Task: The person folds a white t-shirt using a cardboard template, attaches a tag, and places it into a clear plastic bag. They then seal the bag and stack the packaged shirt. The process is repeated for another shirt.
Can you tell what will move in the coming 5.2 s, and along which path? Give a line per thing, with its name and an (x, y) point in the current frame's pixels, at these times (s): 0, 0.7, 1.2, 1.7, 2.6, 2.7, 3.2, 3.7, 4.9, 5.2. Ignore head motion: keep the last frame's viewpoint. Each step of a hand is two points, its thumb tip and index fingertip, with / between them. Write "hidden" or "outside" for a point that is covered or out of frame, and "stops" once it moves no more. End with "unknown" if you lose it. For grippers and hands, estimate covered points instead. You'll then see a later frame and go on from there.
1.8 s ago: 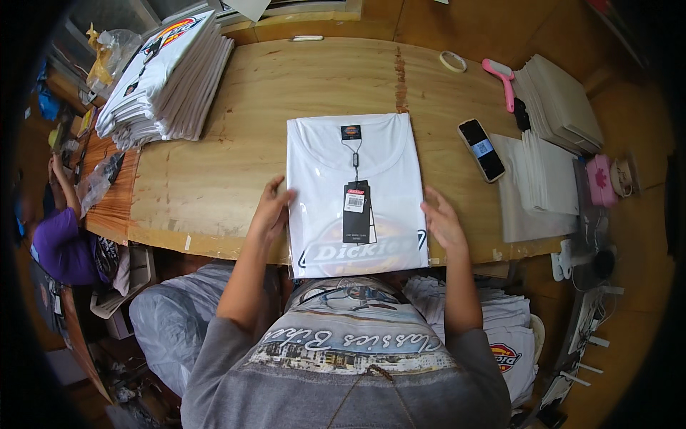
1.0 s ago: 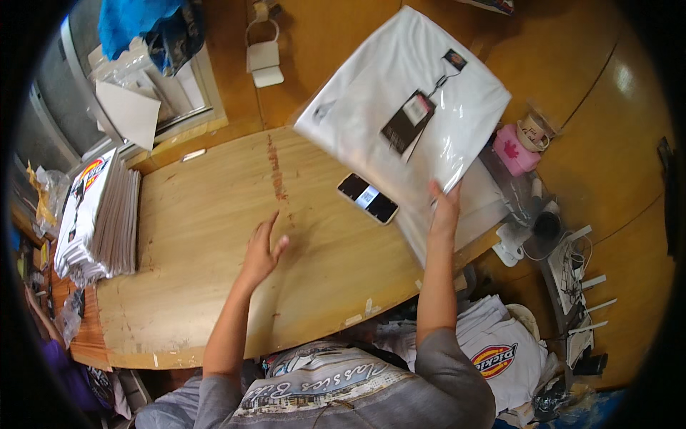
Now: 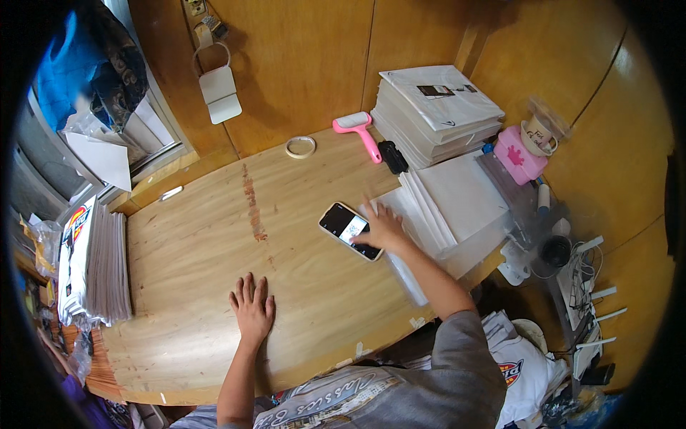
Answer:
smartphone: (352, 231) (354, 165) (360, 160) stops
white sleeveless shirt with logo: (520, 373) (520, 373) (520, 373) (486, 423) outside hidden outside outside (272, 379) (248, 310)
left hand: (269, 299)/(261, 280) (272, 297)/(263, 279) (262, 280)/(255, 261) (289, 345)/(293, 329) outside outside outside outside outside (104, 403)/(93, 376)
right hand: (357, 241)/(367, 193) (363, 184)/(366, 150) (446, 371)/(454, 360) (425, 395)/(425, 396) (436, 404)/(438, 394) outside outside outside (657, 172)/(639, 88) unknown

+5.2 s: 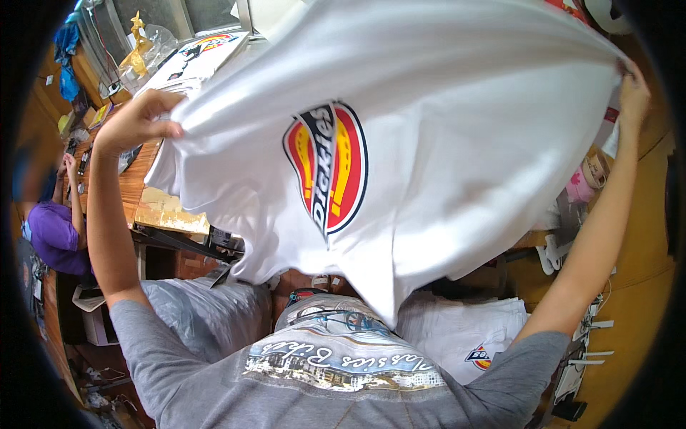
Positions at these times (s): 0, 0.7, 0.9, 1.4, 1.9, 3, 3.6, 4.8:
white sleeveless shirt with logo: (397, 150) (369, 48) (372, 55) (388, 85) (361, 109) (351, 169) (339, 168) (340, 155)
left hand: (181, 138)/(185, 118) (131, 72)/(130, 52) (89, 89)/(101, 64) (171, 16)/(173, 5) (156, 153)/(163, 141) (272, 146)/(269, 134) (234, 151)/(234, 140) (245, 119)/(243, 111)
right hand: (623, 63)/(620, 49) (622, 81)/(623, 72) (641, 97)/(643, 89) (596, 47)/(596, 45) (591, 222)/(590, 218) (449, 198)/(451, 186) unknown

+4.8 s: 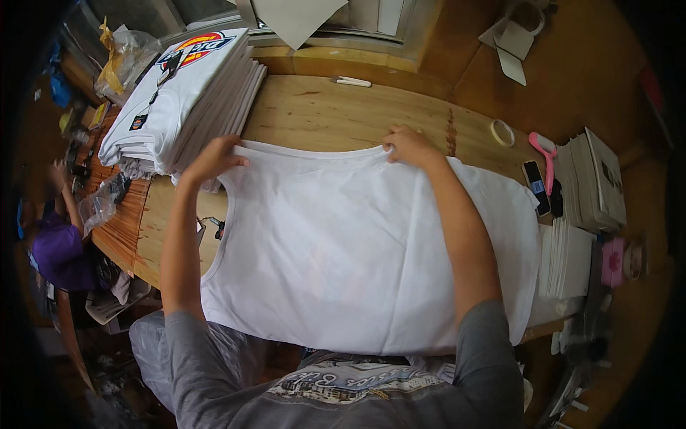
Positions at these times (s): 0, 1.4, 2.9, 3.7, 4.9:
white sleeveless shirt with logo: (370, 247) (386, 244) (486, 356) (379, 241) (375, 248)
left hand: (244, 163)/(243, 148) (296, 190)/(286, 171) (42, 146)/(46, 123) (274, 224)/(266, 202) (215, 292)/(211, 292)
right hand: (398, 153)/(389, 147) (521, 190)/(519, 185) unknown

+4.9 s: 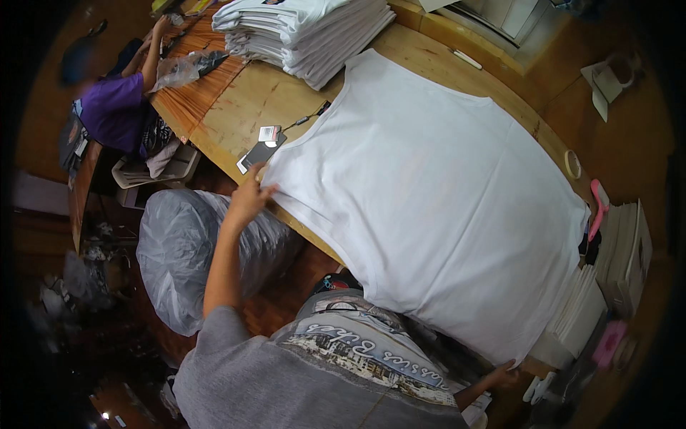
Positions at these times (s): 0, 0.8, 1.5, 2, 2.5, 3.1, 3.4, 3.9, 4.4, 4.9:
white sleeveless shirt with logo: (429, 209) (428, 211) (430, 204) (443, 208) (454, 212) (470, 210) (484, 220) stops
left hand: (269, 179)/(263, 178) (261, 174)/(266, 156) (342, 151)/(340, 126) (356, 97)/(350, 79) unknown
right hand: (517, 357)/(520, 366) (507, 372)/(512, 371) (533, 287)/(546, 283) (533, 287)/(545, 284) (556, 245)/(566, 237) (567, 222)/(586, 221) (580, 231)/(588, 227) (621, 271)/(626, 268) (624, 272)/(627, 268) unknown

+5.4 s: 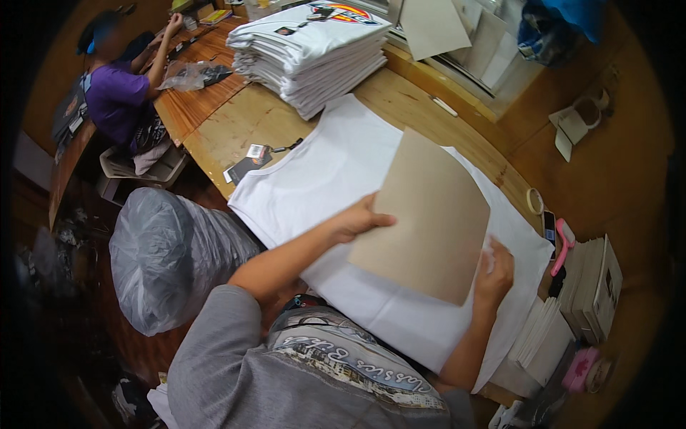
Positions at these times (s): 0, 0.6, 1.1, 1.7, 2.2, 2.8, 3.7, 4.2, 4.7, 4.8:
white sleeveless shirt with logo: (397, 300) (397, 300) (397, 300) (397, 300) (417, 243) (408, 257) (415, 269) (406, 266) (417, 268) (416, 269)
brown cardboard sheet: (423, 218) (349, 193) (343, 191) stops
left hand: (399, 222)/(401, 197) (306, 169)/(303, 145) (351, 211)/(350, 188) (355, 211)/(353, 187) (376, 209)/(374, 183) (378, 212)/(390, 210) (382, 220)/(390, 216) (381, 223)/(392, 222) (379, 224)/(389, 221) unknown
right hand: (473, 257)/(483, 243) (417, 216)/(430, 200) (417, 214)/(430, 197) (415, 214)/(428, 198) (460, 162)/(464, 154) (433, 228)/(425, 217) (405, 306)/(416, 291) (503, 298)/(514, 296) (517, 307)/(531, 292) (511, 310)/(529, 291)

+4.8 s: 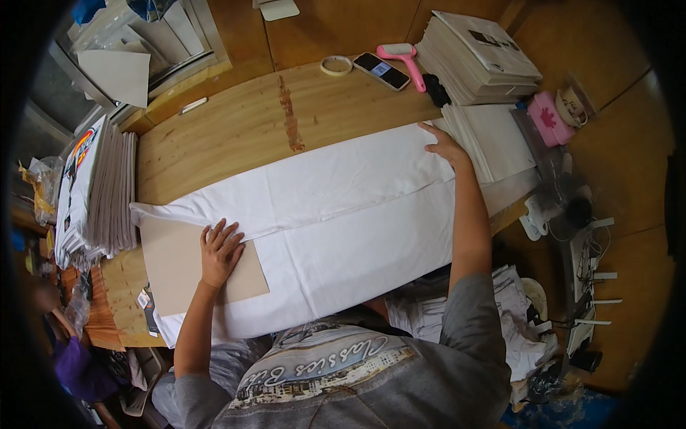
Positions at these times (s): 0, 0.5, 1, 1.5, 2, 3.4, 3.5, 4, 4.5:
white sleeveless shirt with logo: (311, 227) (308, 231) (308, 231) (304, 249) (311, 220) (305, 213) (301, 211) (281, 217) (278, 214)
right hand: (421, 153)/(417, 123) (393, 155)/(401, 131) (487, 237)/(486, 236) (487, 248)/(488, 235) (462, 172)/(467, 166) (422, 164)/(432, 148) (364, 177)/(366, 160) (252, 266)/(238, 241) (254, 263)/(239, 240)

